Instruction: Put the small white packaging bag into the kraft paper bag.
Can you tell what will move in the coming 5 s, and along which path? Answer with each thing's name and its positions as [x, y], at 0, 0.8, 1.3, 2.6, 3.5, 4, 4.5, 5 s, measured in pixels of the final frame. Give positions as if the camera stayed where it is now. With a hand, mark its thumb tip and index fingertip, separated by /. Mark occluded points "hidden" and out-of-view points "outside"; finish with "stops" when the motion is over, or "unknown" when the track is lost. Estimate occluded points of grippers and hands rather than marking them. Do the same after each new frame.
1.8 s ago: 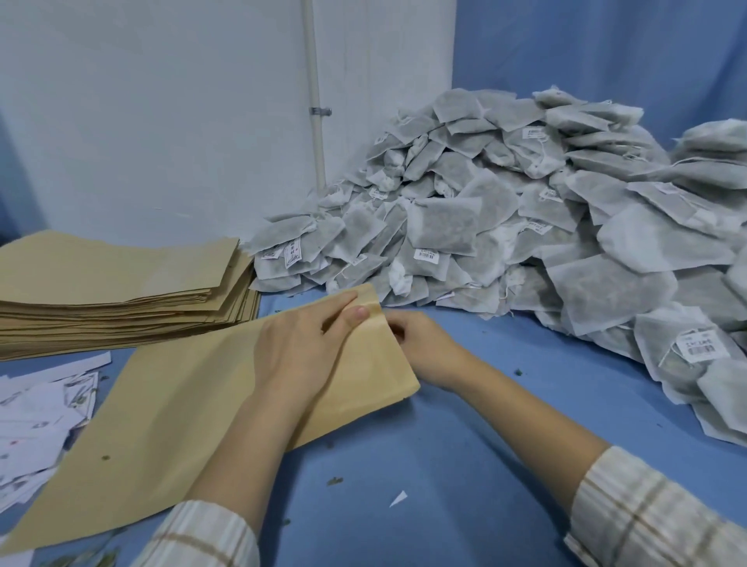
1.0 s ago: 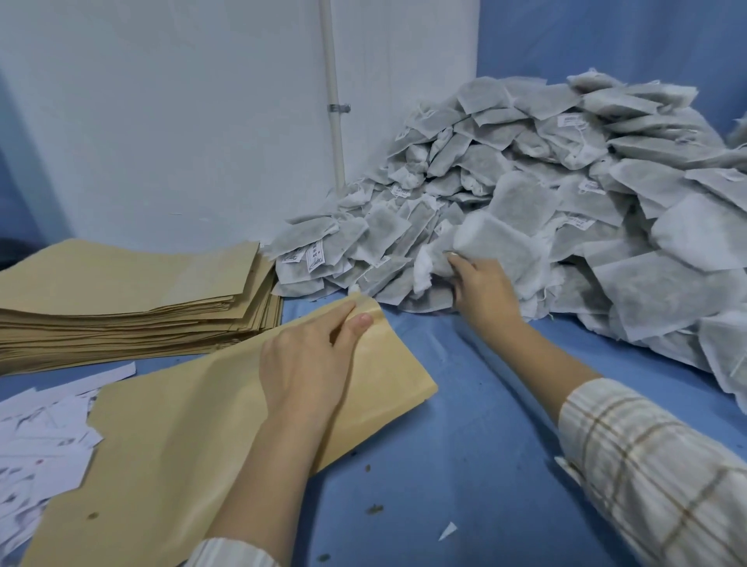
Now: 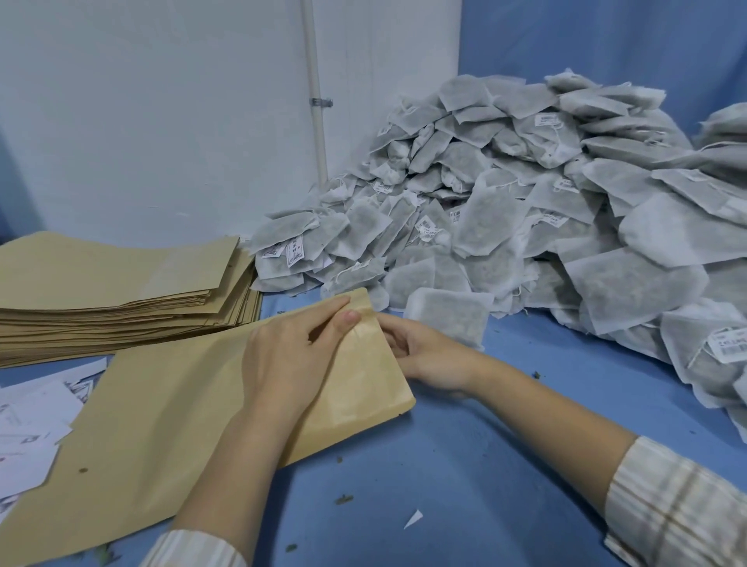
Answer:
kraft paper bag with window: [204, 421] [197, 419] [184, 416] [187, 403] [188, 413] [228, 376] [272, 363] [268, 374]
small white sachet: [409, 281] [409, 281] [409, 281] [409, 281] [395, 321] hidden hidden hidden
left hand: [351, 306]/[348, 292] [335, 293]/[335, 282] [322, 290]/[322, 282] [333, 290]/[333, 282] [333, 294]/[333, 283] [376, 292]/[382, 291] [404, 314]/[408, 299] [459, 464]/[412, 286]
right hand: [365, 372]/[340, 332] [352, 350]/[334, 334] [324, 318]/[317, 320] [339, 331]/[329, 337] [376, 314]/[361, 302] unknown

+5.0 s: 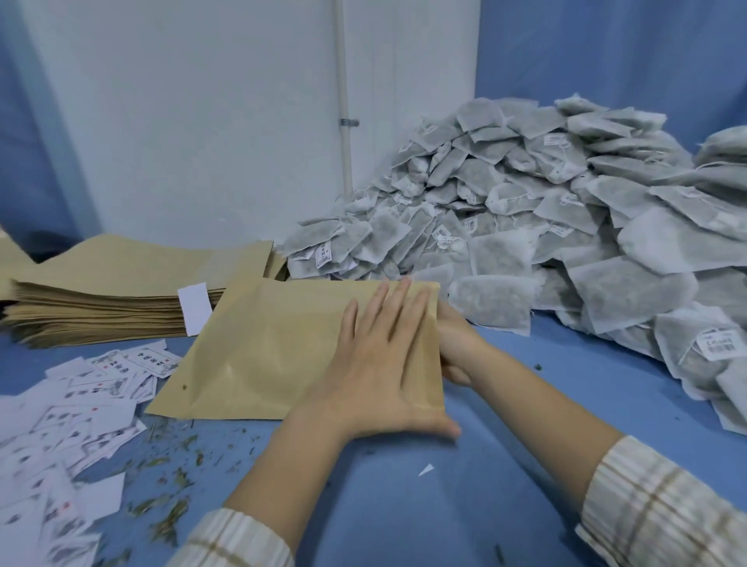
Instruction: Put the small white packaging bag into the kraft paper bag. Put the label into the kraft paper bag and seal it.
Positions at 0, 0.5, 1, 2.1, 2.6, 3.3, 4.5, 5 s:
kraft paper bag with window: [306, 351] [283, 296] [85, 346] outside outside [84, 405] [228, 220] [266, 262]
left hand: [464, 426]/[427, 280] [395, 368]/[463, 237] [243, 396]/[293, 260] [106, 376]/[83, 262] [118, 389]/[119, 273] [216, 403]/[232, 275] [87, 74]/[84, 55] [153, 72]/[143, 69]
right hand: [393, 306]/[389, 303] [424, 239]/[369, 262] [282, 277]/[265, 282] [111, 421]/[149, 423] [250, 358]/[250, 361] [218, 330]/[212, 339] [302, 74]/[307, 63] [247, 45]/[257, 69]

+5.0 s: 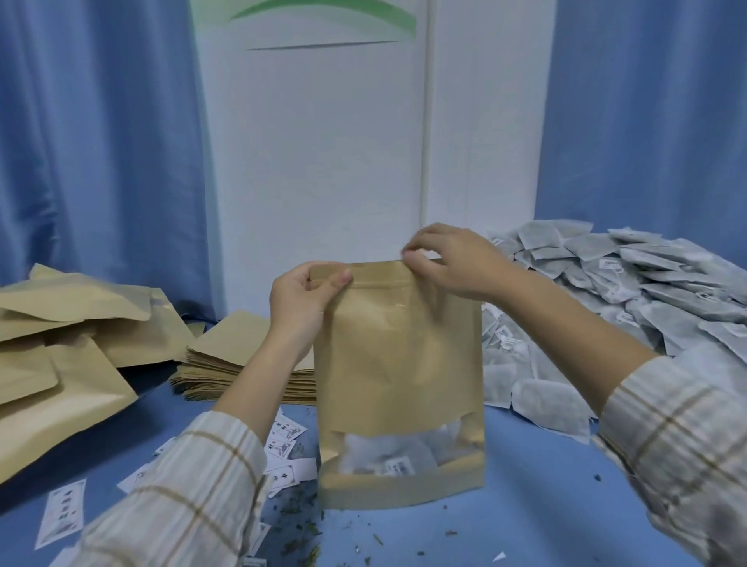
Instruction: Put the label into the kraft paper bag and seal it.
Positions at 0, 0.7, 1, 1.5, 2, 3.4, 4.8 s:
kraft paper bag with window: [399, 380] [403, 377] [391, 380] [384, 378] [389, 380] [369, 369] [371, 375]
left hand: [351, 267]/[345, 265] [354, 254]/[352, 266] [349, 258]/[351, 269] [345, 254]/[338, 279] stops
right hand: [403, 253]/[400, 255] [354, 223]/[396, 261] [358, 266]/[381, 272] [350, 266]/[382, 272] [353, 273]/[376, 279] [347, 316]/[372, 318] [342, 283]/[354, 283]

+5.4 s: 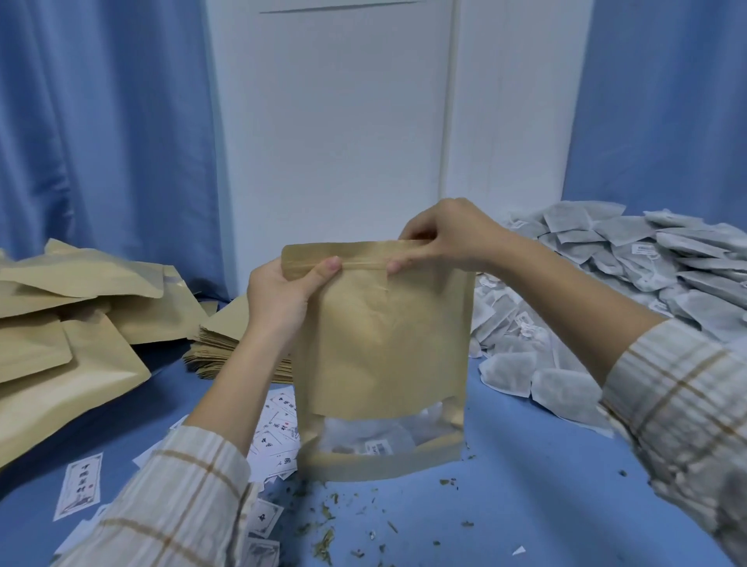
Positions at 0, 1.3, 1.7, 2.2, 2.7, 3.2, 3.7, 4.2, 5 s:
kraft paper bag with window: [382, 357] [387, 360] [391, 363] [411, 372] [399, 366] [406, 359] [475, 349] [446, 389] [366, 361]
left hand: [341, 255]/[331, 261] [405, 247]/[398, 255] [404, 246]/[395, 256] [395, 259]/[381, 269] [377, 252]/[353, 223] [379, 313]/[331, 311] [342, 327]/[296, 327] [321, 363]/[324, 368] [212, 357]/[261, 368]
right hand: [377, 271]/[394, 263] [420, 268]/[430, 254] [421, 263]/[440, 259] [390, 266]/[409, 266] [399, 255]/[402, 252] [465, 297]/[453, 289] [529, 343]/[522, 330] [504, 376]/[489, 366] [432, 359]/[419, 350]

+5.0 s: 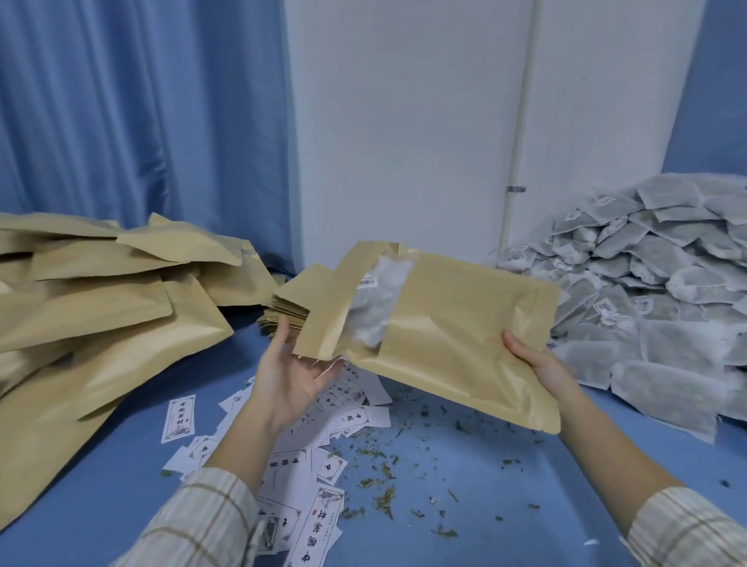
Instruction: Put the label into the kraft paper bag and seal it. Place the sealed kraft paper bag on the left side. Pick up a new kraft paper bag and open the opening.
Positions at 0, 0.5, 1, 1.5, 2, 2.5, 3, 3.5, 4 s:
kraft paper bag with window: [432, 331] [126, 231] [126, 231] [126, 231] [126, 231] [126, 231] [126, 231] hidden hidden
kraft paper bag with window: [309, 286] [309, 286] [350, 289] [355, 303] [400, 285] [403, 399] [412, 426] [408, 434] [401, 432]
left hand: [287, 317]/[329, 331] [229, 290]/[279, 294] [329, 317]/[347, 337] [342, 325]/[342, 320] [356, 322]/[404, 277] [492, 391]/[465, 357] [489, 382]/[491, 402] [474, 384]/[480, 418] [464, 401]/[471, 425]
right hand: [502, 334]/[485, 326] [249, 226]/[236, 247] [350, 332]/[371, 302] [374, 346]/[373, 348] [503, 272]/[459, 280] [484, 406]/[479, 404] [481, 413]/[473, 414] [491, 410]/[487, 418] [491, 416]/[491, 434]

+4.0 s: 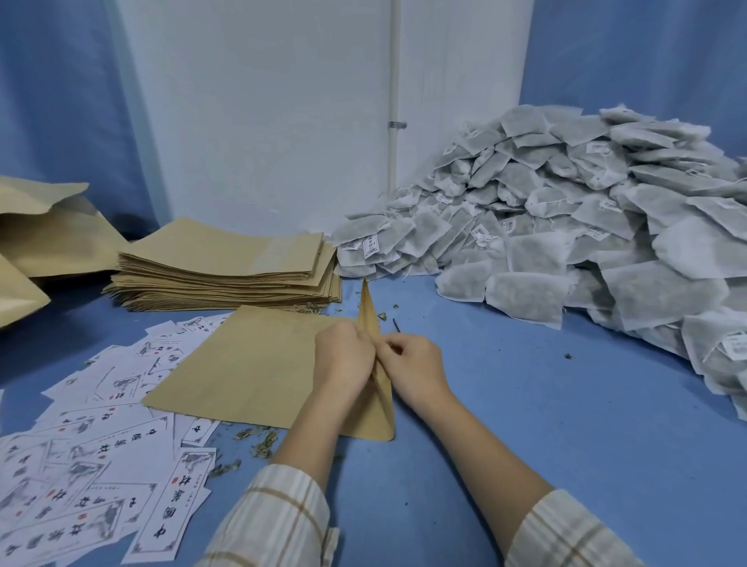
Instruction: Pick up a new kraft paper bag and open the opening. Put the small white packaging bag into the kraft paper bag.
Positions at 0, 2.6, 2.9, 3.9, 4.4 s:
kraft paper bag with window: [274, 368] [332, 342] [345, 359] [371, 328] [330, 333]
small white sachet: [525, 297] [525, 297] [525, 297] [482, 283] hidden
left hand: [350, 329]/[357, 351] [426, 298]/[422, 285] [447, 298]/[433, 287] [454, 282]/[445, 268] [410, 278]/[404, 268]
right hand: [377, 338]/[380, 357] [416, 323]/[420, 327] [516, 302]/[511, 275] [476, 308]/[485, 293] [474, 288]/[470, 276]

